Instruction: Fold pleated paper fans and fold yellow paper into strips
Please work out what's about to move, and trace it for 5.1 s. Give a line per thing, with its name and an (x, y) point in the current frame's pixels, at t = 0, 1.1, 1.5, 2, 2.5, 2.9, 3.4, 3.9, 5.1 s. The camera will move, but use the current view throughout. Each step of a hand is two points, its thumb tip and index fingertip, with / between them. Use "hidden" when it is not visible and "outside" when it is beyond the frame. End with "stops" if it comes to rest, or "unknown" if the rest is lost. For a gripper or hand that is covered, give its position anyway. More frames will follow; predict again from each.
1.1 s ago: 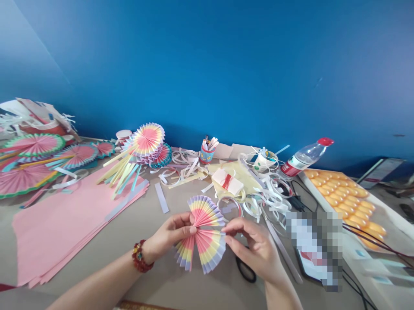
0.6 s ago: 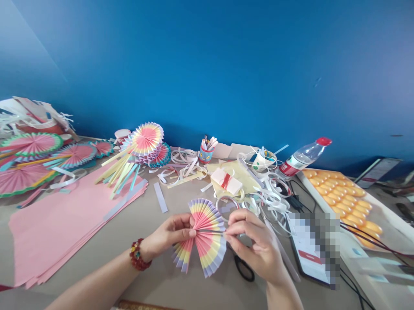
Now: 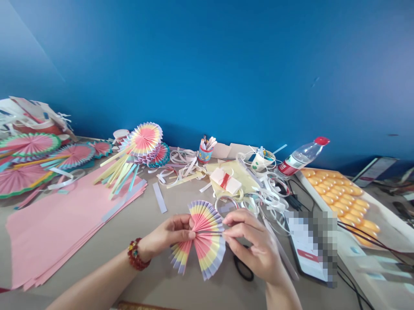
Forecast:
pink, yellow and lavender pleated paper fan: (199, 239) (199, 239) (199, 239) (199, 239) (199, 240) (199, 238) (199, 234) (197, 226) (197, 226)
left hand: (196, 235)/(196, 234) (196, 232)/(193, 233) (196, 232)/(193, 232) (196, 232)/(193, 233) (196, 233)/(193, 234) (196, 230)/(193, 232) (193, 225)/(193, 227) (191, 218)/(190, 220) (191, 218)/(192, 220)
right hand: (230, 234)/(228, 239) (229, 234)/(234, 243) (228, 233)/(233, 241) (228, 234)/(233, 243) (227, 233)/(234, 242) (228, 234)/(235, 236) (228, 239)/(234, 250) (223, 241)/(225, 254) (224, 234)/(219, 236)

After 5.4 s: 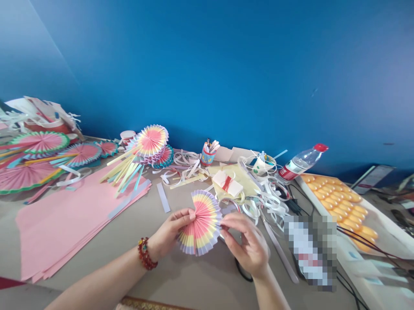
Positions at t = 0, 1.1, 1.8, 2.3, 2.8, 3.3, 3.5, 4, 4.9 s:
pink, yellow and lavender pleated paper fan: (201, 224) (198, 217) (205, 237) (191, 228) (183, 229) (184, 233) (181, 230) (201, 230) (203, 224)
left hand: (196, 216)/(197, 219) (194, 213)/(198, 214) (199, 225)/(204, 223) (191, 208)/(195, 214) (186, 203)/(191, 218) (191, 212)/(186, 229) (192, 212)/(192, 218) (202, 243)/(204, 207) (193, 226)/(200, 216)
right hand: (227, 232)/(224, 224) (204, 254)/(219, 202) (239, 227)/(211, 204) (189, 264)/(194, 214) (184, 255)/(182, 219) (180, 255)/(181, 231) (185, 256)/(184, 226) (200, 239)/(199, 229) (214, 229)/(214, 230)

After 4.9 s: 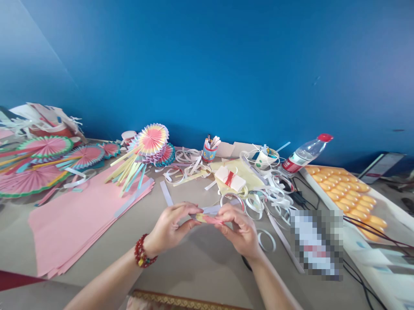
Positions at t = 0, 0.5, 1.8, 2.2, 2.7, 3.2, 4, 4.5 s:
pink, yellow and lavender pleated paper fan: (207, 219) (205, 214) (206, 204) (199, 205) (199, 207) (203, 210) (204, 214) (194, 217)
left hand: (197, 221)/(204, 211) (197, 217)/(196, 198) (192, 211)/(200, 210) (196, 206)/(197, 205) (196, 206)/(197, 205) (198, 210)/(196, 211) (198, 209)/(202, 207) (195, 206)/(203, 205)
right hand: (218, 223)/(218, 224) (217, 224)/(216, 224) (224, 211)/(224, 198) (218, 214)/(217, 204) (216, 213)/(216, 214) (219, 210)/(217, 212) (213, 223)/(213, 199) (233, 220)/(227, 211)

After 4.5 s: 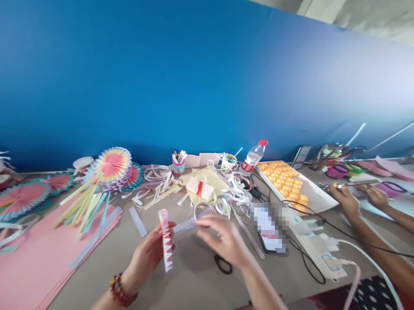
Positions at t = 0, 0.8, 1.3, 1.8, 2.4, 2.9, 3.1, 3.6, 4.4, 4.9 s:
pink, yellow and lavender pleated paper fan: (166, 240) (177, 257) (171, 258) stops
white tape roll: (204, 213) (205, 209) (192, 220) (187, 228) (187, 210) (186, 208) (185, 207) (185, 208) (187, 216) (187, 217)
left hand: (165, 229)/(174, 224) (177, 241)/(176, 223) (174, 240)/(181, 221) (175, 224)/(182, 215) (174, 221)/(177, 221) (174, 216)/(177, 213) (173, 218)/(177, 215) (174, 220)/(176, 217) (166, 222)/(166, 225) (168, 226)/(168, 228)
right hand: (200, 234)/(194, 226) (209, 220)/(207, 223) (200, 233)/(202, 235) (196, 231)/(196, 235) (188, 230)/(185, 234) (186, 225)/(183, 227) (185, 226)/(182, 228) (187, 229)/(184, 230) (192, 224)/(195, 228) (194, 221)/(195, 228)

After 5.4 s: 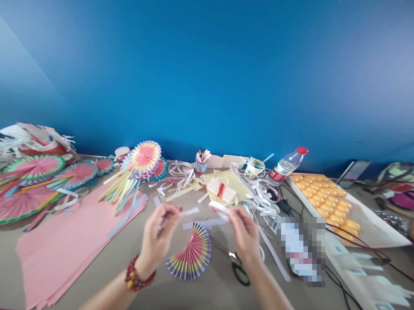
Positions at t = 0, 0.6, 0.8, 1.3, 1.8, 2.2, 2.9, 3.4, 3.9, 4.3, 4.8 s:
pink, yellow and lavender pleated paper fan: (191, 252) (191, 252) (191, 252) (197, 252) (197, 242) (198, 232) (196, 249) (197, 257) (193, 264) (193, 273) (194, 271)
white tape roll: (221, 209) (234, 223) (234, 223) (234, 223) (234, 223) (234, 223) hidden hidden hidden hidden hidden
short white tape strip: (190, 212) (202, 222) (205, 220) (209, 224) (219, 205) (223, 194) (214, 192) (210, 195) (210, 239) (209, 239) (206, 240)
left hand: (178, 214)/(178, 216) (192, 220)/(188, 222) (193, 220)/(192, 216) (195, 238)/(193, 240) (192, 229)/(193, 232) (192, 218)/(194, 212) (196, 226)/(197, 225) (195, 235)/(202, 229) (197, 248)/(206, 227) (200, 257)/(213, 234) (200, 255)/(212, 232)
right hand: (230, 213)/(229, 219) (214, 227)/(214, 223) (216, 224)/(217, 228) (222, 229)/(220, 215) (213, 237)/(219, 213) (217, 231)/(225, 206) (211, 228)/(218, 204) (208, 229)/(211, 207) (220, 236)/(221, 240) (214, 230)/(219, 235) (212, 231)/(218, 237)

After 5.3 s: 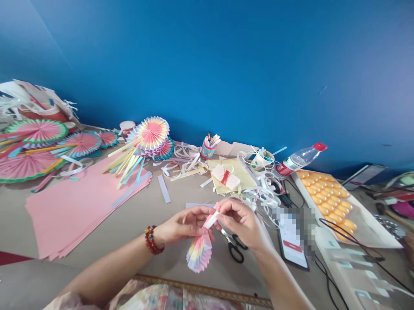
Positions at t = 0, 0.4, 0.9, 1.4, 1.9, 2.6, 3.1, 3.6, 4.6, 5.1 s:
pink, yellow and lavender pleated paper fan: (200, 245) (200, 246) (201, 245) (201, 246) (202, 247) (202, 247) (202, 247) (203, 248) (207, 248) (208, 250)
short white tape strip: (211, 220) (211, 220) (212, 219) (212, 219) (212, 218) (212, 218) (212, 218) (213, 218) (212, 219) (214, 213)
left hand: (205, 232)/(218, 214) (206, 233)/(218, 214) (205, 233)/(219, 214) (205, 235)/(219, 215) (206, 235)/(219, 215) (205, 234)/(219, 215) (206, 234)/(218, 215) (207, 236)/(218, 211) (207, 236)/(214, 211) (209, 238)/(214, 227)

